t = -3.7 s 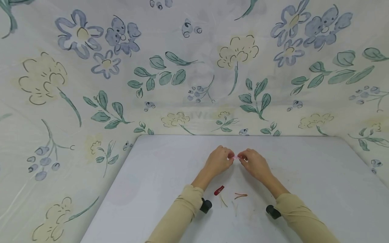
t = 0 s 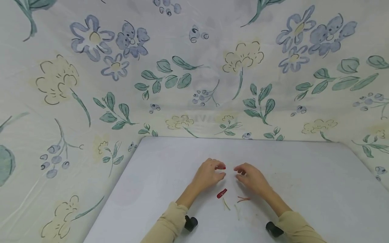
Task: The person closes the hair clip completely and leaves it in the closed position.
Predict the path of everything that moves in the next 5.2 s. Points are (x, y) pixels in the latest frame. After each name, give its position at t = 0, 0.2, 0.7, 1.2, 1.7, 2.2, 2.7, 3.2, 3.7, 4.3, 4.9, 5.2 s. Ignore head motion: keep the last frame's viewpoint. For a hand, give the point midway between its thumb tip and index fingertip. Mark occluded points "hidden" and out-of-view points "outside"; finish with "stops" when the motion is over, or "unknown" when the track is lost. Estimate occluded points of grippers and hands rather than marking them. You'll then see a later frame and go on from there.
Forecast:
dark red snap hair clip: (222, 193) (222, 193) (222, 193) (222, 193) (222, 192) (223, 193) (222, 194) (224, 193) (223, 192) (223, 189) (225, 184) (225, 180)
left hand: (215, 169) (215, 171) (211, 176) (210, 184) (210, 189) (210, 192) (209, 193) (210, 192) (209, 191) (209, 189) (211, 183) (212, 179)
right hand: (225, 172) (224, 174) (219, 179) (216, 185) (215, 187) (215, 190) (216, 193) (216, 193) (216, 192) (216, 188) (218, 183) (219, 179)

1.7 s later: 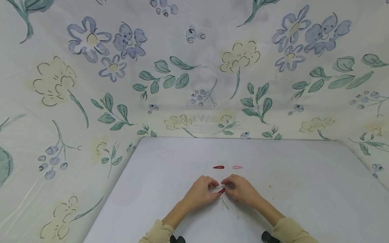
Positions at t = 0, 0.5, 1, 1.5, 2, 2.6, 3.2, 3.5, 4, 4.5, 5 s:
dark red snap hair clip: (221, 192) (221, 192) (221, 193) (222, 193) (222, 191) (222, 189) (223, 184) (224, 179) (224, 176) (225, 173) (226, 172)
left hand: (209, 189) (209, 191) (208, 193) (208, 192) (208, 190) (208, 188) (210, 183) (211, 179) (211, 175) (213, 172) (214, 172)
right hand: (214, 186) (214, 189) (215, 192) (214, 192) (214, 191) (214, 187) (216, 182) (217, 179) (217, 176) (217, 174) (219, 172)

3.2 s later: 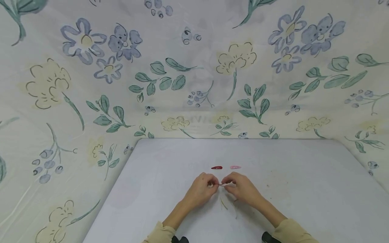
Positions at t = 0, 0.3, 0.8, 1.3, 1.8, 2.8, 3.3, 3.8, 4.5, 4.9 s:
dark red snap hair clip: (221, 185) (221, 181) (222, 178) (222, 174) stops
left hand: (207, 184) (208, 180) (208, 176) (210, 173) stops
right hand: (213, 184) (214, 180) (214, 178) (214, 175) stops

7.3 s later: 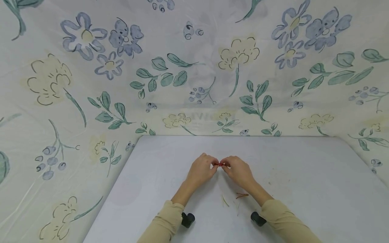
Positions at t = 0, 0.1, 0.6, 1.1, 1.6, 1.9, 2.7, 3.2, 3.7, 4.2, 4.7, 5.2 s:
left hand: (207, 164) (208, 165) (206, 165) (206, 166) (205, 169) (206, 168) (206, 169) (206, 168) (207, 167) (210, 168) (213, 172) (218, 179)
right hand: (211, 165) (211, 166) (210, 167) (211, 167) (212, 168) (212, 168) (212, 168) (213, 168) (217, 167) (221, 168) (223, 171) (230, 176)

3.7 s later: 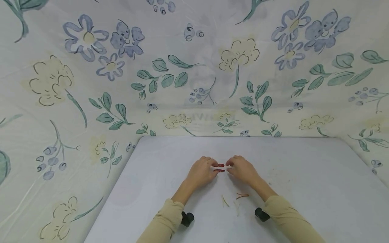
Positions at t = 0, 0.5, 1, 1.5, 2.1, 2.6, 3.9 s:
left hand: (207, 168) (211, 169) (214, 173) (218, 180) (225, 188) (228, 191) (227, 191)
right hand: (217, 167) (222, 169) (224, 172) (231, 177) (233, 186) (234, 192) (236, 193)

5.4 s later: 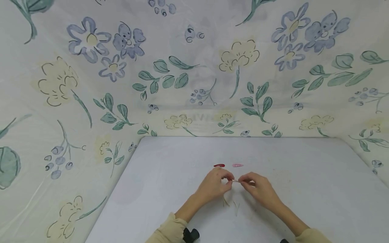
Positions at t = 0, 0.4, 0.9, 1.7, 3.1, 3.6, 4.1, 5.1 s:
orange hair clip: (236, 181) (232, 177) (229, 175) (227, 172) (228, 177) (229, 179) (228, 178) (229, 174)
left hand: (222, 180) (217, 176) (214, 174) (213, 171) (215, 176) (215, 178) (215, 176) (215, 174)
right hand: (230, 181) (225, 177) (221, 174) (219, 171) (220, 176) (220, 178) (220, 176) (219, 173)

